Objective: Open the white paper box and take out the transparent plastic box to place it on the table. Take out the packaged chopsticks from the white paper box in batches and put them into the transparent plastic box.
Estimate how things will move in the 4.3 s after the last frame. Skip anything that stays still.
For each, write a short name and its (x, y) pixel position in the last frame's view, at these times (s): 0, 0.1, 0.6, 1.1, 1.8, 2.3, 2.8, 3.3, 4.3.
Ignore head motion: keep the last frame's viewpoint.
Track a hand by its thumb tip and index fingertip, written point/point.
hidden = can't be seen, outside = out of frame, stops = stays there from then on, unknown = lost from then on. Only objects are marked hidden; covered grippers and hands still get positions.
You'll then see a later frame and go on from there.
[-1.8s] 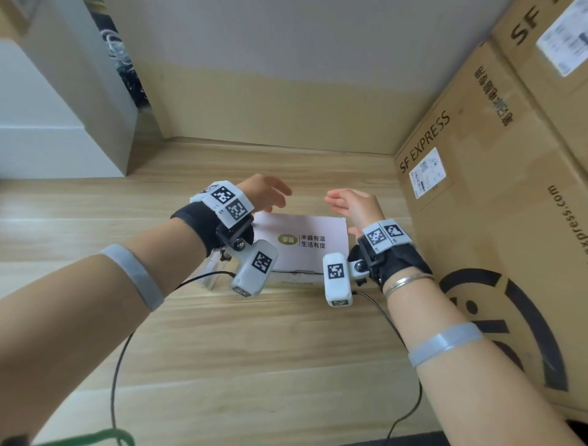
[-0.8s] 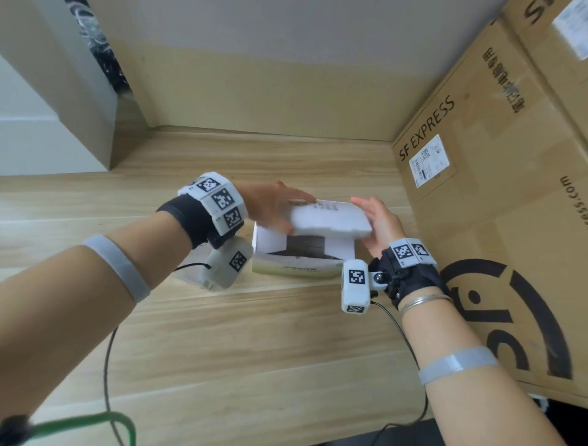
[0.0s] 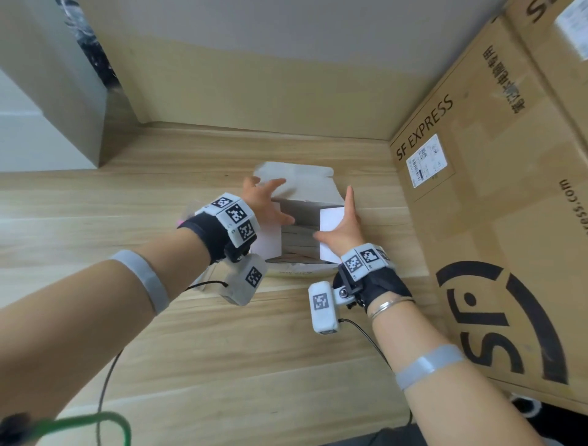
white paper box: (299, 230) (299, 231) (299, 232) (303, 233) (298, 230) (298, 230) (298, 230) (298, 230) (317, 221)
transparent plastic box: (188, 225) (188, 225) (188, 225) (188, 225) (195, 245) (166, 221) (172, 225) stops
left hand: (291, 219)/(280, 179) (287, 226)/(285, 186) (253, 211)/(274, 185) (263, 228)/(257, 190) (195, 202)/(190, 187) (151, 158)/(179, 187) (165, 180)/(182, 194) (262, 207)/(265, 188) (269, 219)/(282, 191)
right hand: (315, 235)/(352, 186) (320, 231)/(352, 185) (368, 226)/(377, 185) (360, 229)/(355, 207) (224, 222)/(230, 227) (221, 178)/(215, 203) (229, 191)/(223, 215) (288, 208)/(282, 222) (289, 246)/(292, 227)

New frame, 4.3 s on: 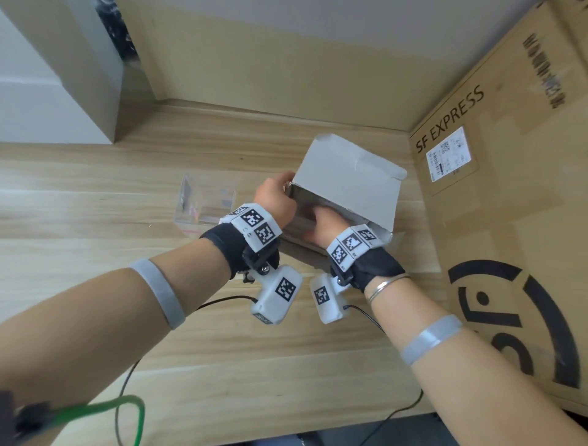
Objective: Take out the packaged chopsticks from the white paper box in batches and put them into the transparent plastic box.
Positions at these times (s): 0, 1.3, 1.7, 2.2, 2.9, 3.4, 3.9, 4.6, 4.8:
white paper box: (338, 210) (318, 213) (291, 208) (291, 208) (291, 208) (291, 208) (291, 208) (329, 204) (330, 200)
bunch of paper-wrapped chopsticks: hidden (313, 196) (302, 163) (220, 136) (213, 196) (222, 196) stops
left hand: (285, 204)/(300, 177) (280, 207)/(281, 185) (260, 170)/(272, 153) (193, 166)/(211, 169) (200, 172)/(207, 175) (213, 154)/(231, 156) (282, 178)/(278, 162) (275, 197)/(285, 185) (274, 195)/(290, 181)
right hand: (303, 234)/(306, 215) (299, 204)/(304, 211) (286, 139)/(294, 155) (211, 108)/(208, 116) (208, 189)/(205, 178) (253, 169)/(248, 171) (288, 195)/(285, 195) (309, 212)/(312, 199) (308, 217)/(309, 203)

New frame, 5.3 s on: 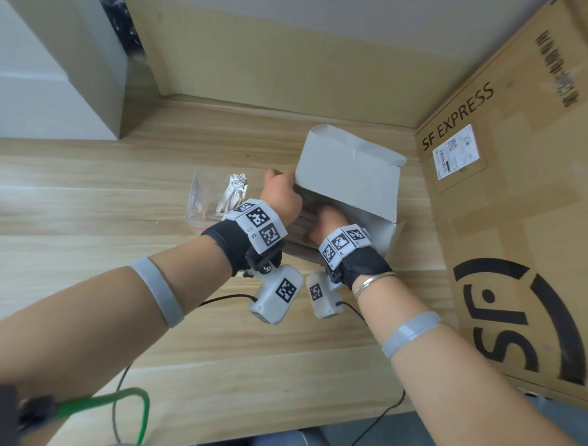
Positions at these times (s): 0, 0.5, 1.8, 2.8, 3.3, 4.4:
white paper box: (344, 202) (336, 200) (281, 204) (281, 204) (281, 204) (343, 202)
bunch of paper-wrapped chopsticks: hidden (311, 203) (285, 138) (213, 188) hidden hidden
left hand: (281, 199)/(296, 187) (281, 197)/(287, 171) (210, 166)/(232, 149) (207, 170)/(216, 173) (217, 159)/(238, 149) (286, 195)/(295, 173)
right hand: (306, 232)/(306, 214) (308, 221)/(310, 211) (259, 103)/(268, 132) (205, 177)/(208, 169) (243, 164)/(245, 169) (306, 208)/(301, 212)

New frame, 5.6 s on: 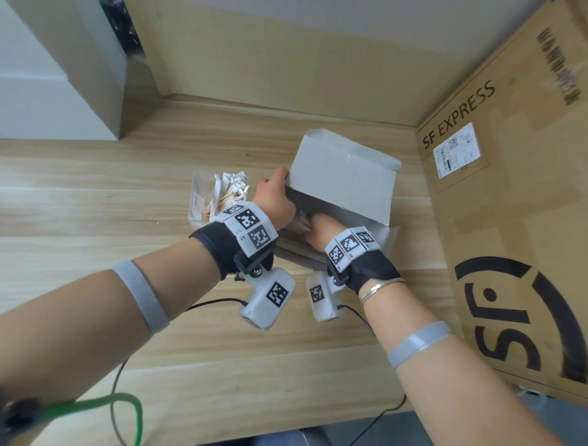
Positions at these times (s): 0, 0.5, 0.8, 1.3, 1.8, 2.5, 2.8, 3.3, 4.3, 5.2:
white paper box: (340, 202) (322, 206) (286, 199) (286, 199) (286, 199) (286, 199) (286, 199) (286, 199) (323, 209) (345, 203)
bunch of paper-wrapped chopsticks: (301, 222) (316, 193) (320, 179) (268, 129) (223, 151) (216, 185) (215, 189) (210, 193) hidden hidden
left hand: (282, 205)/(291, 182) (273, 202)/(278, 165) (266, 178)/(289, 155) (203, 171)/(228, 149) (189, 175)/(205, 161) (196, 173)/(203, 158) (193, 173)/(205, 157) (199, 171)/(208, 162) (289, 201)/(273, 156) (283, 202)/(300, 183)
right hand: (306, 232)/(307, 228) (297, 196)/(301, 201) (302, 153)/(307, 173) (256, 90)/(256, 100) (206, 114)/(203, 127) (203, 182)/(206, 165) (204, 193)/(206, 177) (217, 188)/(214, 186) (306, 192)/(306, 203) (306, 223)/(308, 210)

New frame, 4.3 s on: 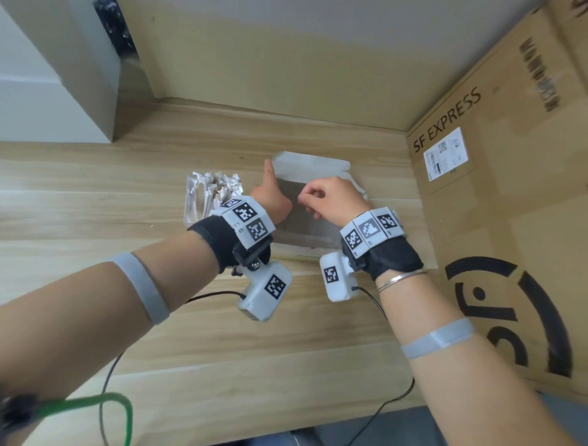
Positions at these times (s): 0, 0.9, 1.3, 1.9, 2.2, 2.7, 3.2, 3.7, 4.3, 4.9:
white paper box: (317, 211) (339, 206) (333, 208) (328, 208) (327, 207) (316, 210) (296, 207) stops
bunch of paper-wrapped chopsticks: hidden hidden (289, 234) (284, 240) (285, 240) (299, 198) (300, 165) (243, 136) (214, 182) (211, 198)
left hand: (283, 203)/(268, 160) (278, 205)/(294, 186) (274, 210)/(288, 189) (272, 210)/(288, 188) (270, 210)/(285, 187) (276, 211)/(274, 189) (251, 177)/(268, 145) (216, 184)/(220, 170) (199, 180)/(213, 174) (206, 182)/(212, 175)
right hand: (301, 195)/(300, 205) (301, 225)/(303, 212) (300, 242)/(302, 236) (289, 249)/(295, 240) (290, 252)/(295, 245) (277, 213)/(287, 212) (273, 152)/(288, 171) (218, 105)/(229, 121) (185, 178)/(200, 168) (199, 192)/(199, 188)

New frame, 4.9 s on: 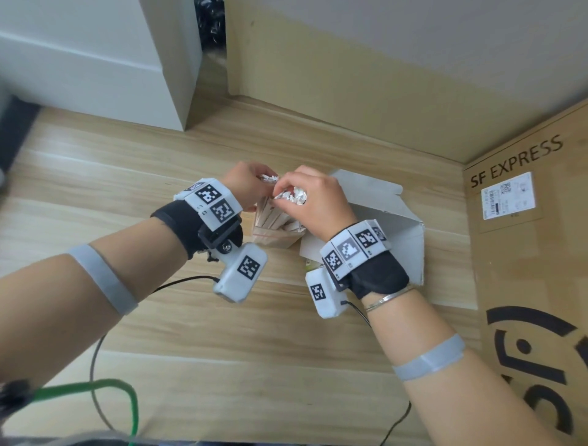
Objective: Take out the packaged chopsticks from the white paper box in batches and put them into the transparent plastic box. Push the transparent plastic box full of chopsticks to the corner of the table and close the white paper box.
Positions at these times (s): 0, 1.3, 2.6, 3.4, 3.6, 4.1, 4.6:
transparent plastic box: (277, 223) (282, 223) (294, 197) (294, 112) (293, 115) (293, 117) (307, 119)
left hand: (277, 187)/(282, 181) (280, 190)/(292, 185) (290, 218)/(292, 156) (287, 122)/(283, 63) (287, 125)/(284, 68) (288, 125)/(280, 60) (318, 129)/(316, 78)
right hand: (274, 197)/(274, 193) (291, 197)/(293, 184) (296, 214)/(306, 155) (300, 124)/(324, 80) (298, 126)/(321, 86) (294, 127)/(330, 82) (329, 138)/(353, 98)

